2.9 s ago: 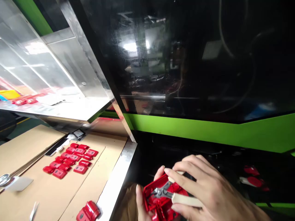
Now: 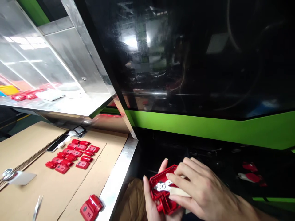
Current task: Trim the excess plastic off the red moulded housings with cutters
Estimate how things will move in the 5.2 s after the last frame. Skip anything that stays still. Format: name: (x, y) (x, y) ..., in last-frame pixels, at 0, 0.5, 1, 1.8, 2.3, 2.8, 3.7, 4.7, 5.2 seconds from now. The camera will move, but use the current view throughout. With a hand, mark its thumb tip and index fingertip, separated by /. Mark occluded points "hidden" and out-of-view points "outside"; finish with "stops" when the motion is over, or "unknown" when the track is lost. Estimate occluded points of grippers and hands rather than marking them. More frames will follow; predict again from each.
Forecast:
red moulded plastic housing: (166, 192) (173, 195) (169, 193) (161, 190) (168, 198) (168, 200) (172, 201) hidden hidden
cutters with cream handles: (171, 188) (176, 187) (227, 181) (205, 154) (169, 182) (171, 189) (172, 187) (173, 187) (168, 191)
left hand: (147, 175)/(164, 160) (155, 179)/(169, 163) unknown
right hand: (173, 189)/(173, 183) (173, 188)/(178, 192) (208, 171)/(210, 173) (200, 156)/(200, 150) (174, 186)/(164, 168) (172, 195)/(166, 177) (176, 187)/(173, 184) (178, 187)/(178, 191) (170, 195)/(172, 193)

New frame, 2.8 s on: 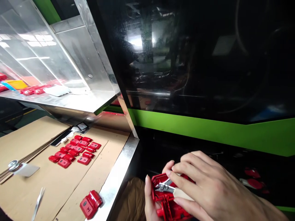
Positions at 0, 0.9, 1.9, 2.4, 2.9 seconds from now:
red moulded plastic housing: (169, 198) (172, 200) hidden hidden (171, 185)
cutters with cream handles: (172, 187) (173, 186) (175, 186) (169, 189) (178, 194)
left hand: (151, 173)/(170, 166) (154, 174)/(162, 176) unknown
right hand: (173, 193)/(168, 175) (178, 185)/(174, 183) (179, 186)/(179, 190) (171, 194)/(174, 191) (185, 189)/(183, 192)

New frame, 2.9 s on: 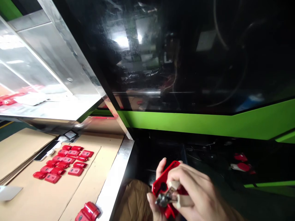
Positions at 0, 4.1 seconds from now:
red moulded plastic housing: (166, 187) (183, 212)
cutters with cream handles: (172, 196) (184, 195)
left hand: (144, 184)/(163, 160) (167, 183)/(165, 183)
right hand: (179, 189)/(177, 194) (192, 181)/(177, 185)

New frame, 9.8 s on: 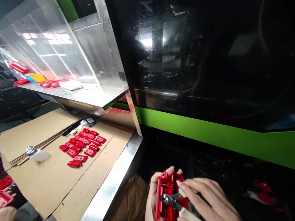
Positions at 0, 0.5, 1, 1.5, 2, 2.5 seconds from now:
red moulded plastic housing: hidden (169, 195) (162, 190) (163, 185) (167, 188) (167, 190)
cutters with cream handles: hidden hidden (193, 195) (174, 192) (175, 193) (175, 197)

